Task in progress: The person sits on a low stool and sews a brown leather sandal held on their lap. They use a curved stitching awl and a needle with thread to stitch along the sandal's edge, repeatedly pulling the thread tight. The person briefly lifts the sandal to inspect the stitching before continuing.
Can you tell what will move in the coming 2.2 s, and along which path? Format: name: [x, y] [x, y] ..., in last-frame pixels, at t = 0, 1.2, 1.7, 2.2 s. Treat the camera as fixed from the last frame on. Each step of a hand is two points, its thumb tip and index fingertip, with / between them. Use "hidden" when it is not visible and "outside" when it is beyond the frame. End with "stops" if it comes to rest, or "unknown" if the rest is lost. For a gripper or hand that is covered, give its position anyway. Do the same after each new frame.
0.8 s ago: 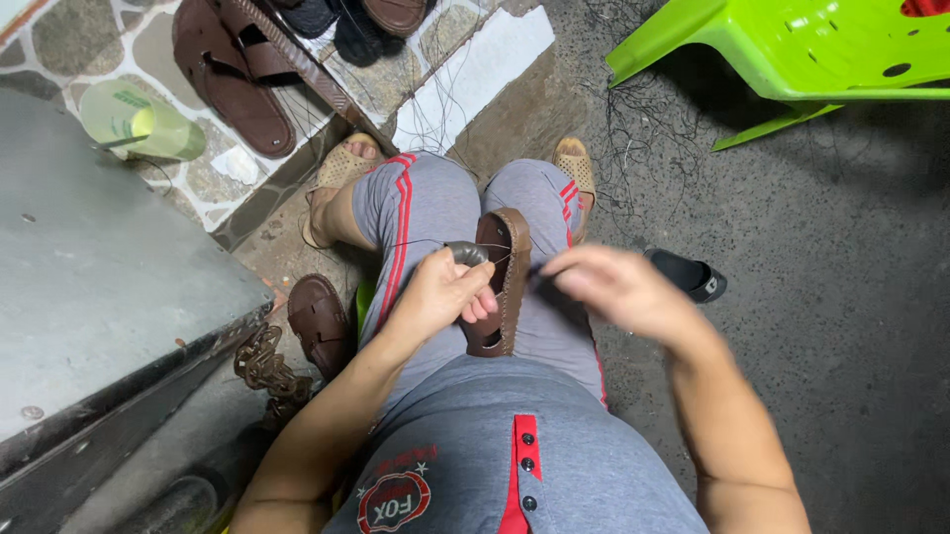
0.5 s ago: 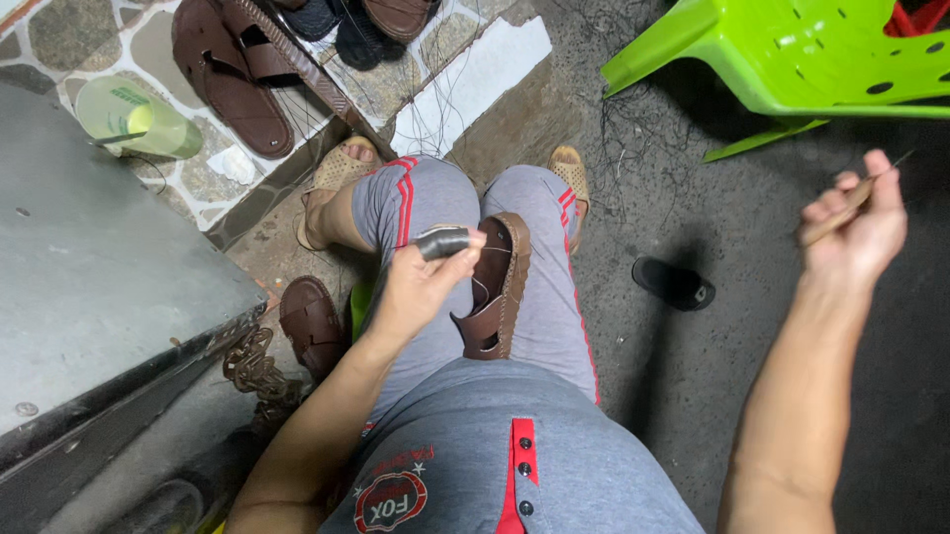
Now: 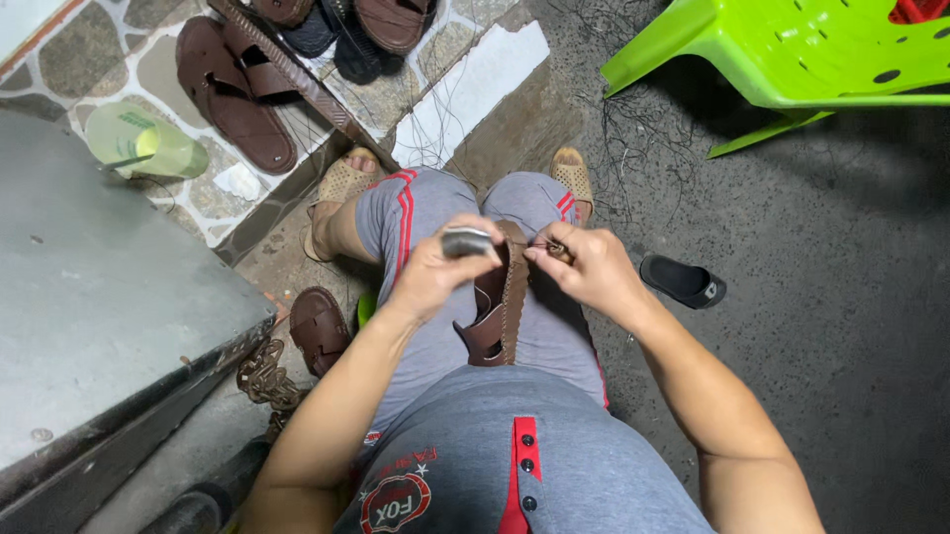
wooden-handled stitching awl: [557, 248] [575, 252] hidden hidden
dark sewing thread: [520, 245] [522, 249] [444, 256] hidden
left hand: [498, 260]/[500, 254] [501, 299]/[516, 287] [330, 218]/[313, 227] [524, 284]/[503, 226]
right hand: [534, 258]/[538, 251] [548, 267]/[536, 236] [554, 290]/[527, 262] [559, 278]/[531, 259]

